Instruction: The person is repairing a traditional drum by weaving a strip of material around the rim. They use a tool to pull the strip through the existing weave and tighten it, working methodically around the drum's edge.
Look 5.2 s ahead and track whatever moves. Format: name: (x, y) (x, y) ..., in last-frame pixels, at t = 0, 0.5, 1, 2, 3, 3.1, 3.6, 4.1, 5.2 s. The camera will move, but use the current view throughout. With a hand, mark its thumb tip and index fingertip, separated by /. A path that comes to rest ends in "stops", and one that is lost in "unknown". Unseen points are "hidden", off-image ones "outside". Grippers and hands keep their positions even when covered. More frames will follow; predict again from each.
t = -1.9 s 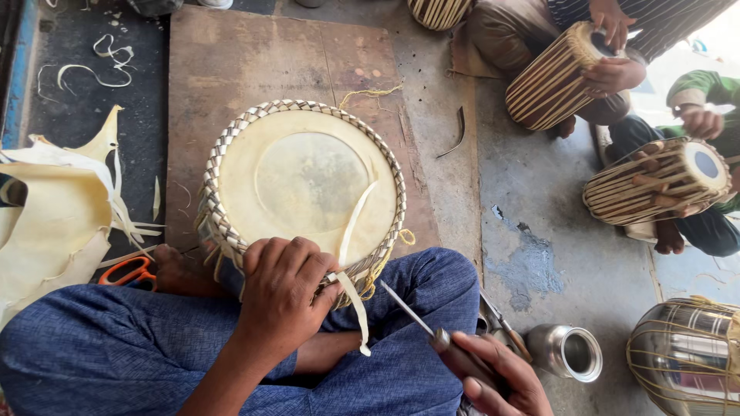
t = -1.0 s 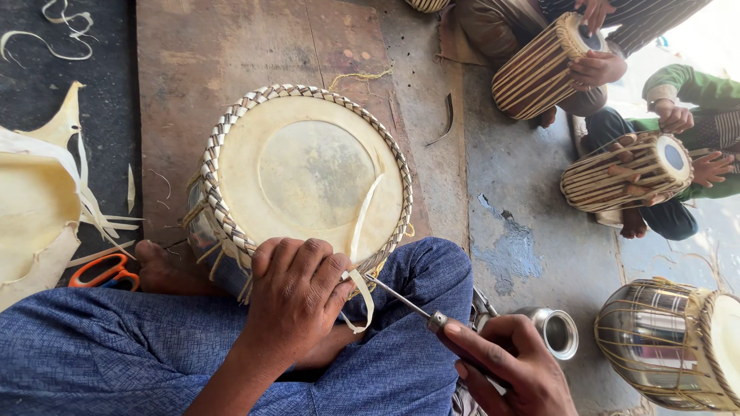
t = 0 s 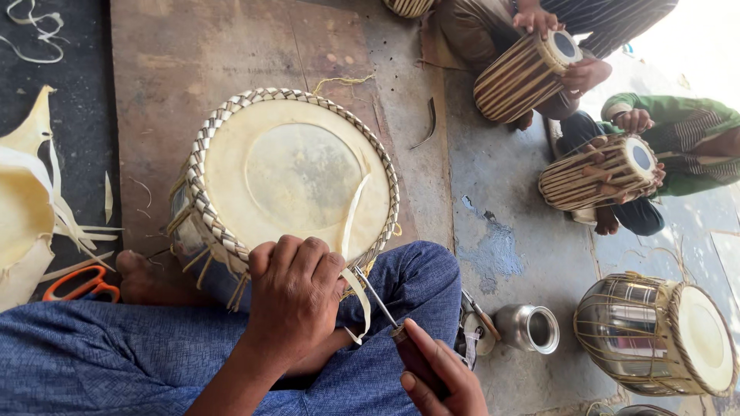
metal drum with cream head and braided rim: (293, 187) (292, 189) (312, 200) (297, 195) (322, 211) (322, 210) (312, 206) (318, 202) (301, 198)
awl with dark wooden handle: (400, 334) (398, 328) (368, 340) (400, 374) (400, 374) (400, 374) (400, 374) (400, 374) (356, 340)
long cream rawhide lacing strip: (349, 225) (349, 226) (361, 244) (338, 329) (363, 280) (362, 278) (341, 263) (339, 263) (340, 255)
left hand: (346, 284)/(337, 265) (346, 286)/(341, 266) (339, 308)/(343, 288) (339, 299)/(349, 276) (375, 309)/(364, 285) (374, 304)/(364, 290) (340, 268)/(323, 274) (343, 267)/(323, 276) (330, 275)/(322, 278)
right hand: (404, 377)/(413, 323) (399, 369)/(405, 324) (379, 374)/(350, 326) (358, 311)/(353, 321) (368, 301)/(361, 293) (362, 302)/(355, 294) (458, 387)/(460, 356) (347, 308)/(356, 283) (343, 368)/(344, 329)

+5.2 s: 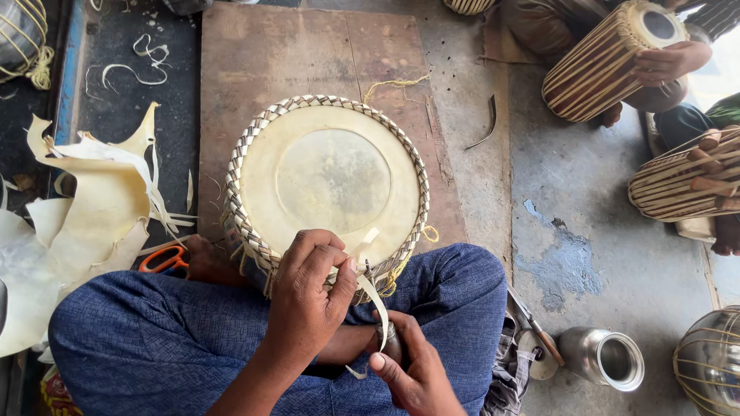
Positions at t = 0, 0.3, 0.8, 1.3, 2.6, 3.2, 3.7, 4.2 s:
metal drum with cream head and braided rim: (327, 191) (328, 192) (326, 193) (329, 185) (331, 192) (331, 190) (337, 203) (333, 200)
awl with dark wooden handle: (387, 330) (387, 329) (382, 335) (427, 382) hidden hidden (356, 344) (356, 344)
long cream rawhide lacing strip: (362, 245) (360, 246) (369, 253) (369, 263) (384, 309) (384, 299) (401, 341) (423, 309)
left hand: (352, 263)/(343, 265) (352, 263)/(341, 265) (368, 269)/(361, 269) (356, 261)/(355, 258) (352, 305)/(352, 275) (354, 303)/(357, 280) (360, 306)/(363, 270) (345, 296)/(366, 275)
right hand: (370, 354)/(379, 319) (373, 353)/(377, 317) (392, 352)/(366, 319) (445, 391)/(425, 370) (386, 311)/(389, 339) (389, 316)/(386, 335) (386, 317)/(376, 336) (461, 295)/(446, 321)

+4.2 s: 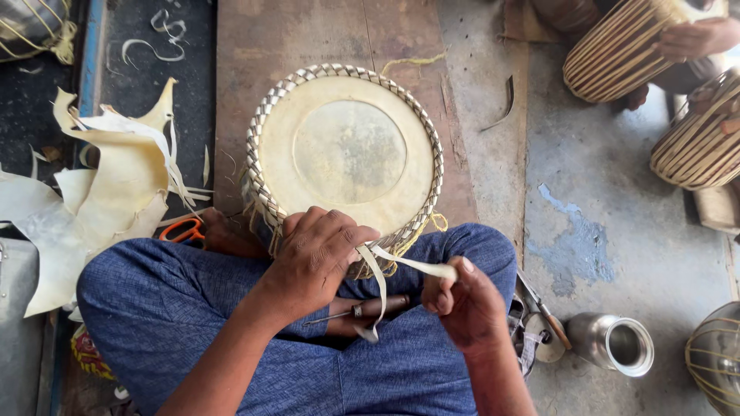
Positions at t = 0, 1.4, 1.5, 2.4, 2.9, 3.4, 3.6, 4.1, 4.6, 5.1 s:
metal drum with cream head and braided rim: (345, 162) (335, 129) (329, 124) (322, 124) (322, 122) (319, 124) (320, 122) (318, 123) (321, 121) (333, 131)
awl with dark wooden handle: (361, 310) (409, 208) (409, 205) (419, 204) (427, 196) (417, 213) (414, 201) (389, 211) (381, 209) (377, 263)
long cream rawhide lacing strip: (428, 268) (362, 82) (355, 71) (354, 59) (354, 59) (354, 59) (354, 59) (354, 59) (354, 59) (402, 203)
left hand: (353, 256)/(373, 235) (363, 117)/(344, 126) (369, 132)/(344, 122) (368, 157)/(347, 126) (369, 157)/(351, 128) (374, 156)/(344, 127) (372, 154)/(344, 129) (370, 143)/(343, 121) (364, 143)/(355, 133) (358, 187)/(367, 185)
right hand: (465, 262)/(449, 285) (419, 239)/(426, 201) (420, 236)/(427, 198) (435, 233)/(438, 196) (441, 229)/(443, 185) (425, 240)/(431, 206) (417, 226)/(428, 190) (404, 228)/(388, 201) (376, 233)/(372, 188) (403, 212)/(381, 220)

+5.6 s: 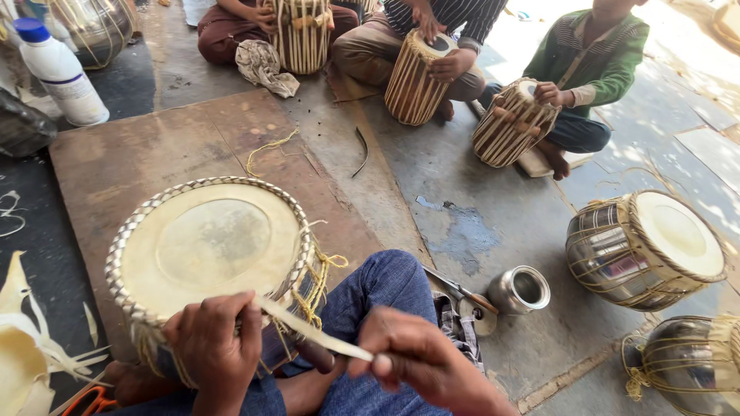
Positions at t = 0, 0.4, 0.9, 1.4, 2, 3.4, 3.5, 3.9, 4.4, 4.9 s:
metal drum with cream head and braided rim: (212, 263) (225, 263) (228, 268) (225, 268) (221, 266) (215, 247) (209, 234) (200, 249) (227, 260) (224, 258)
awl with dark wooden handle: (310, 349) (310, 349) (310, 349) (310, 349) (310, 349) (286, 308) (288, 281) (327, 364) (320, 360) (320, 360)
long cream rawhide lacing strip: (318, 335) (267, 297) (261, 300) (233, 287) (232, 288) (237, 239) (213, 197) (268, 258) (321, 326) (315, 300)
left hand: (256, 301)/(249, 297) (272, 301)/(264, 292) (280, 306)/(274, 302) (258, 301)/(254, 298) (256, 297)/(250, 294) (247, 255)/(240, 252) (222, 232)/(218, 226) (239, 264)/(231, 255) (288, 317)/(281, 313) (284, 318)/(277, 309)
right hand: (375, 361)/(361, 367) (279, 294)/(279, 285) (285, 308)/(282, 270) (284, 289)/(278, 268) (287, 299)/(285, 286) (290, 326)/(275, 307) (297, 335)/(293, 307) (330, 365)/(318, 346) (347, 355)/(355, 351) (310, 329)/(315, 317)

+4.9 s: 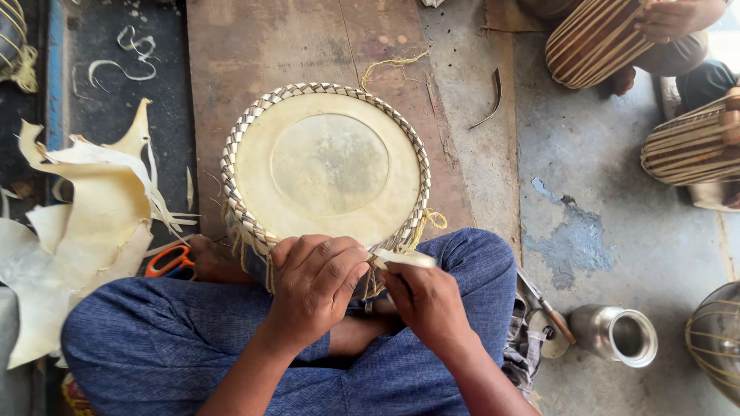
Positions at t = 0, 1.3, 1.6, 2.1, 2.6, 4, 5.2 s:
metal drum with cream head and braided rim: (325, 179) (323, 178) (325, 173) (319, 181) (321, 179) (313, 171) (314, 166)
awl with dark wooden handle: (372, 306) (372, 306) (372, 314) (436, 351) (436, 312) (425, 302) (435, 303)
long cream rawhide lacing strip: (405, 259) (394, 272) (381, 256) (376, 279) (380, 281) (396, 271) (396, 271)
left hand: (366, 263)/(363, 253) (372, 234)/(357, 236) (362, 211)/(348, 215) (363, 243)/(353, 246) (371, 247)/(361, 248) (411, 260)/(360, 236) (409, 256)/(361, 234)
right hand: (383, 277)/(391, 268) (441, 242)/(429, 239) (384, 322)/(380, 309) (458, 360)/(440, 337) (447, 351)/(452, 304) (427, 342)/(437, 293) (441, 342)/(442, 299)

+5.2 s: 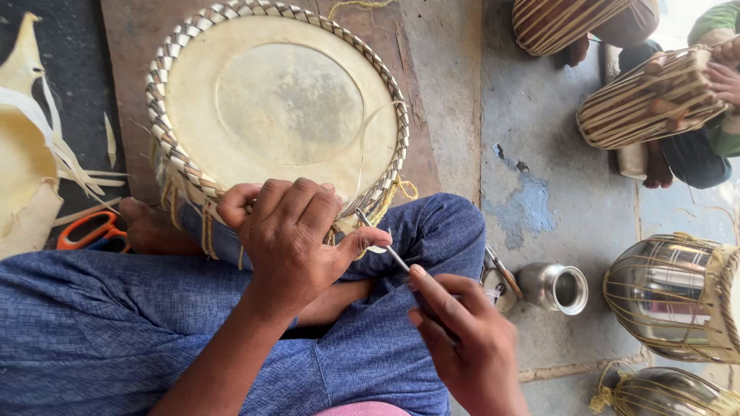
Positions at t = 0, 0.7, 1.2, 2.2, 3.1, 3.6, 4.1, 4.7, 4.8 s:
metal drum with cream head and braided rim: (277, 121) (277, 120) (268, 93) (251, 83) (240, 80) (231, 78) (224, 87) (206, 82) (205, 80)
awl with dark wooden handle: (416, 281) (401, 284) (409, 236) (376, 184) (357, 192) (354, 195) (354, 191) (329, 176) (320, 177)
left hand: (392, 232)/(334, 207) (388, 227)/(336, 205) (357, 194)/(314, 156) (355, 155)/(294, 87) (353, 138)/(292, 85) (350, 136)/(291, 90) (340, 130)/(288, 87) (323, 124)/(276, 100) (318, 111)/(277, 100)
right hand: (416, 319)/(421, 275) (402, 315)/(410, 268) (419, 276)/(417, 218) (388, 224)/(392, 169) (366, 227)/(386, 173) (382, 226)/(384, 177) (380, 208)/(379, 169) (350, 196)/(358, 148) (347, 212)/(348, 159)

